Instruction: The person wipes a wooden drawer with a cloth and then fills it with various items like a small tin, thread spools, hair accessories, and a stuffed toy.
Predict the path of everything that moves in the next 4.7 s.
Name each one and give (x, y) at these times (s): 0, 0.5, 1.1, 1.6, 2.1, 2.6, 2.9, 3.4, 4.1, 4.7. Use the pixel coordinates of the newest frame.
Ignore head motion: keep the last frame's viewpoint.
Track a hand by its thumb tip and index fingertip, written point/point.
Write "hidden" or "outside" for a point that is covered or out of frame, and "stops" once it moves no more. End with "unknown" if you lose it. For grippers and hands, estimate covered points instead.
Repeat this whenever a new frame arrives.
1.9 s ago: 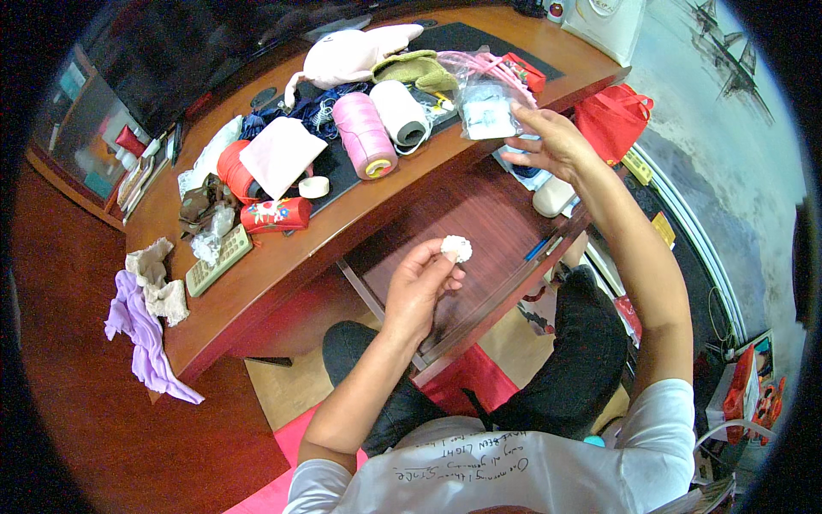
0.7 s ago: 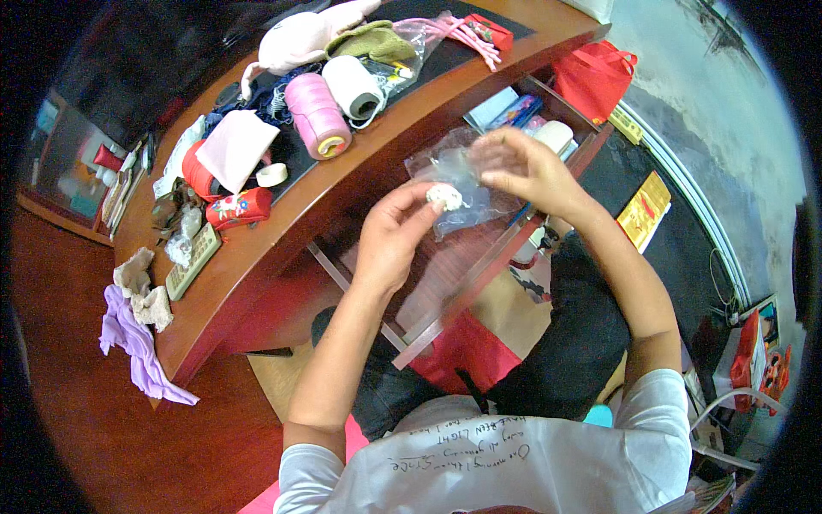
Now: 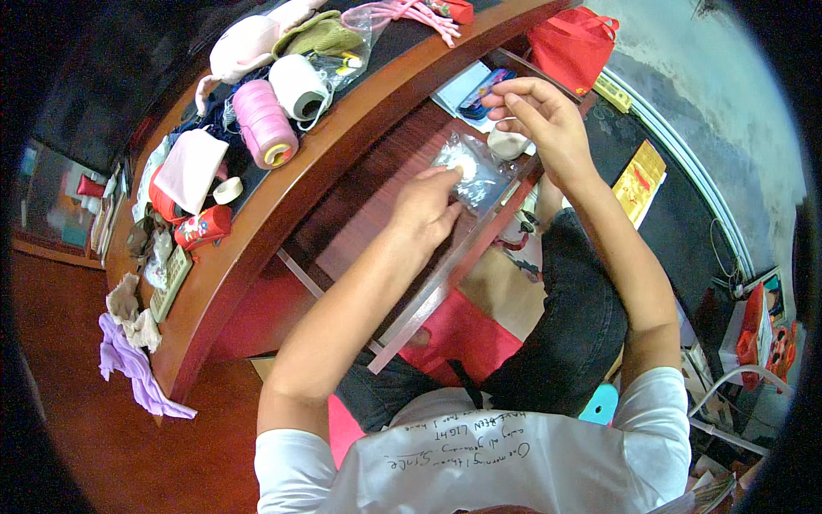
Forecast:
small white round ornament: (462, 166) (460, 171) (455, 186) stops
clear bag with glue tube and yellow pieces: (349, 60) (349, 60) (349, 60) (343, 65) (377, 65) (384, 112) (394, 136) (395, 156) (390, 178) (418, 192)
olive green knitted headband: (317, 35) (317, 35) (317, 35) (317, 35) (348, 37) (349, 55) (363, 61) (347, 58) (363, 38) (363, 38)
left hand: (457, 169)/(452, 166) (462, 174)/(460, 172) (456, 202)/(455, 179) (419, 227)/(427, 214) (403, 206)/(417, 193) (380, 108)/(398, 94) (387, 145)/(395, 123) (389, 174)/(394, 145) (384, 222)/(391, 185) (381, 218)/(400, 198)
right hand: (508, 94)/(494, 87) (510, 96)/(496, 88) (485, 84)/(476, 74) (359, 64)/(363, 52) (409, 57)/(410, 49) (434, 93)/(429, 87) (403, 62)/(395, 56) (388, 79)/(389, 70) (459, 152)/(437, 115) (443, 161)/(441, 182)

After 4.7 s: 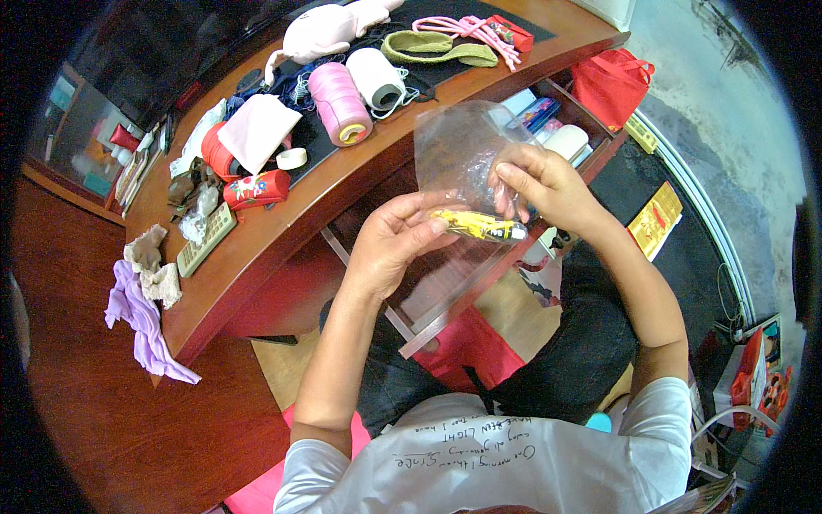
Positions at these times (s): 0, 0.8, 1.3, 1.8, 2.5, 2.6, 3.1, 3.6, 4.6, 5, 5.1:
clear bag with glue tube and yellow pieces: (473, 193) (461, 190) (467, 227) (457, 220) (453, 201) (454, 205) (447, 197) (508, 150) (505, 156) stops
olive green knitted headband: (437, 49) (437, 49) (437, 49) (437, 49) (437, 49) (437, 49) (437, 49) (437, 49) (437, 49) (414, 44) (438, 17)
left hand: (438, 210)/(453, 198) (434, 209)/(439, 183) (425, 222)/(434, 224) (429, 214)/(442, 197) (422, 208)/(435, 200) (430, 213)/(434, 205) (419, 197)/(422, 190) (493, 145)/(494, 139) (456, 226)/(462, 212) (444, 229)/(451, 222) (441, 228)/(450, 222)
right hand: (498, 170)/(492, 189) (488, 200)/(473, 187) (491, 209)/(486, 199) (488, 231)/(475, 202) (487, 213)/(473, 192) (485, 215)/(468, 194) (536, 135)/(522, 122) (552, 119)/(537, 111) (478, 63)/(470, 30) (437, 44)/(434, 31) (447, 26)/(449, 20)

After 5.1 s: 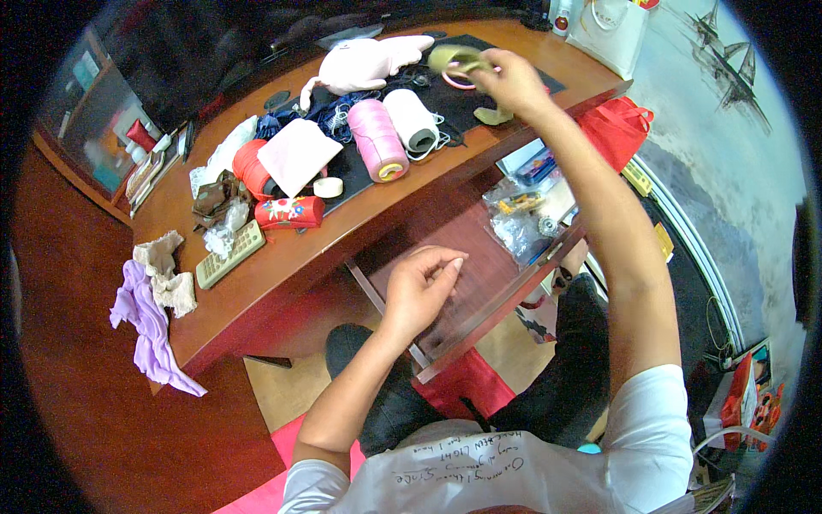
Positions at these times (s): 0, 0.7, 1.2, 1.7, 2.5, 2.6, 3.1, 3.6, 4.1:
olive green knitted headband: (464, 66) (496, 209) (469, 231) (535, 232) stops
knotted pink cord: (456, 78) (456, 78) (456, 78) (456, 78) (483, 76) (485, 76) (530, 87) (478, 225) (463, 249)
left hand: (456, 264)/(463, 259) (481, 250)/(487, 230) (465, 236)/(464, 230) (515, 256)/(515, 221) (480, 281)/(481, 270) (481, 283)/(482, 273) (477, 277)/(480, 266) (468, 251)/(472, 232) (454, 256)/(463, 248)
right hand: (470, 75)/(472, 69) (499, 219)/(490, 220) (547, 172)/(534, 170) (553, 171)/(540, 168) (501, 96)/(507, 83) (502, 95)/(506, 81) (543, 126)/(526, 119) (501, 253)/(490, 243) (491, 255)/(488, 250)

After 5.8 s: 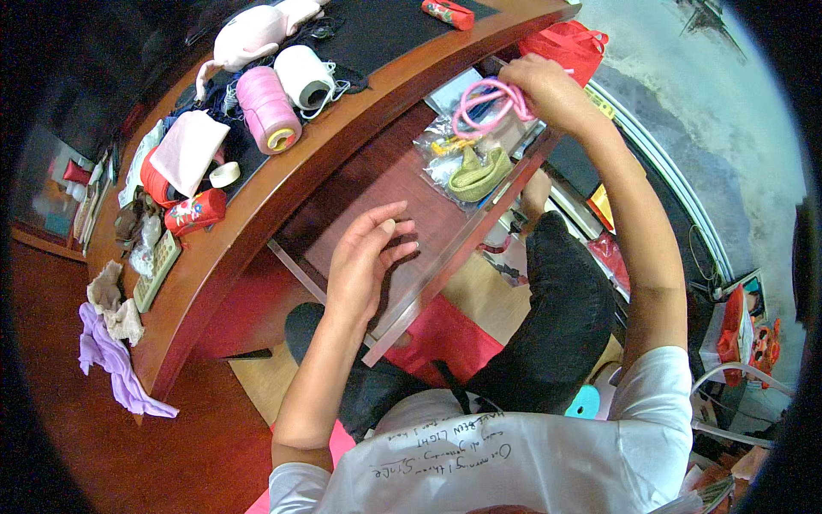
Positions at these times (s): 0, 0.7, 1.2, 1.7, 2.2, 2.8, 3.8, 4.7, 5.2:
red embroidered lipstick case: (448, 13) (448, 13) (450, 14) hidden hidden hidden hidden (446, 12) (420, 155)
left hand: (389, 223)/(402, 204) (391, 227)/(406, 214) (391, 225)/(404, 215) (468, 310)/(482, 285) (515, 295)/(522, 280) (531, 285)/(536, 271) (509, 295)/(520, 280) (428, 285)/(441, 280) (404, 189)/(396, 158)
right hand: (516, 93)/(506, 83) (508, 65)/(493, 46) (444, 22)/outside (596, 214)/(600, 193) (571, 308)/(578, 288) (600, 295)/(602, 287) (574, 316)/(576, 296) (445, 18)/outside (444, 169)/(433, 137)

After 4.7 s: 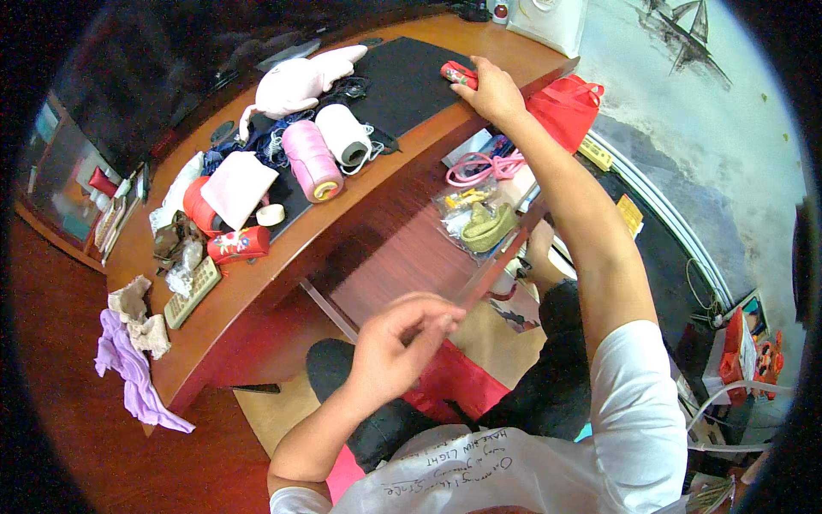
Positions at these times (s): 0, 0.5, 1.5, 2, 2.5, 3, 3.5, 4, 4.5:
red embroidered lipstick case: (460, 76) (440, 210) (410, 236) (429, 182) (437, 185) stops
white thread spool: (343, 135) (343, 135) (343, 135) (343, 135) (343, 135) (343, 135) (343, 135) (343, 135) (380, 101)
left hand: (447, 321)/(458, 316) (427, 240)/(419, 213) (409, 226)/(410, 226) (426, 188)/(423, 178) (462, 227)/(462, 211) (525, 504)/(454, 496) (334, 269)/(328, 247) (322, 259)/(317, 234) (323, 259)/(317, 234)
right hand: (460, 82)/(477, 61) (460, 223)/(451, 195) (501, 180)/(489, 168) (488, 190)/(477, 191) (488, 187)/(477, 186) (471, 197)/(461, 197) (471, 201)/(462, 201) (356, 146)/(358, 99) (394, 106)/(392, 91)

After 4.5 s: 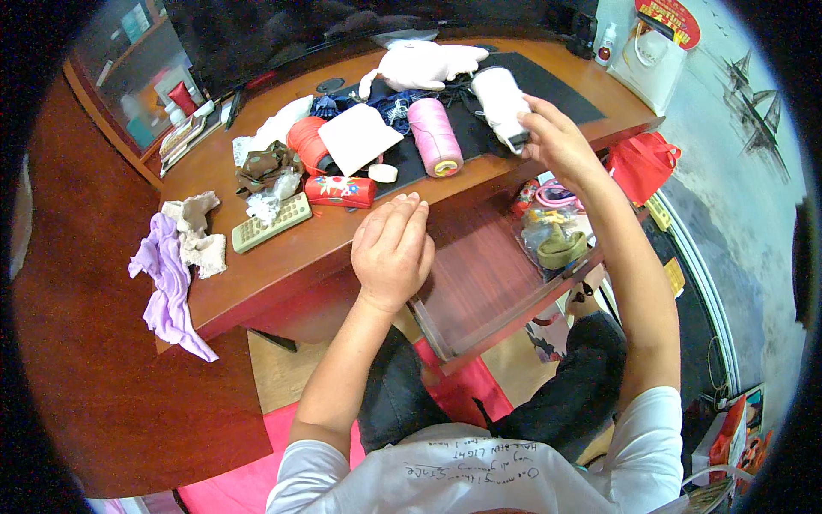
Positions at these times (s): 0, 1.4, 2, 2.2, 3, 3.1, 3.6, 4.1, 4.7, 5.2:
white thread spool: (503, 107) (507, 270) (509, 281) (515, 267) (456, 305) (453, 312) stops
pink thread spool: (434, 136) (434, 136) (434, 136) (434, 136) (434, 136) (434, 136) (434, 136) (472, 133) (514, 227) (488, 273)
left hand: (417, 231)/(422, 205) (482, 256)/(506, 239) (474, 241)/(501, 243) (471, 272)/(465, 240) outside outside outside (353, 362)/(359, 302) (498, 252)/(490, 210) (437, 266)/(440, 248)
right hand: (517, 115)/(512, 101) (517, 258)/(504, 235) (502, 285)/(490, 242) (506, 266)/(494, 230) (456, 304)/(458, 277) (459, 303)/(460, 282) (451, 180)/(475, 143) (485, 144)/(489, 119) (522, 261)/(511, 206) (482, 281)/(486, 233)

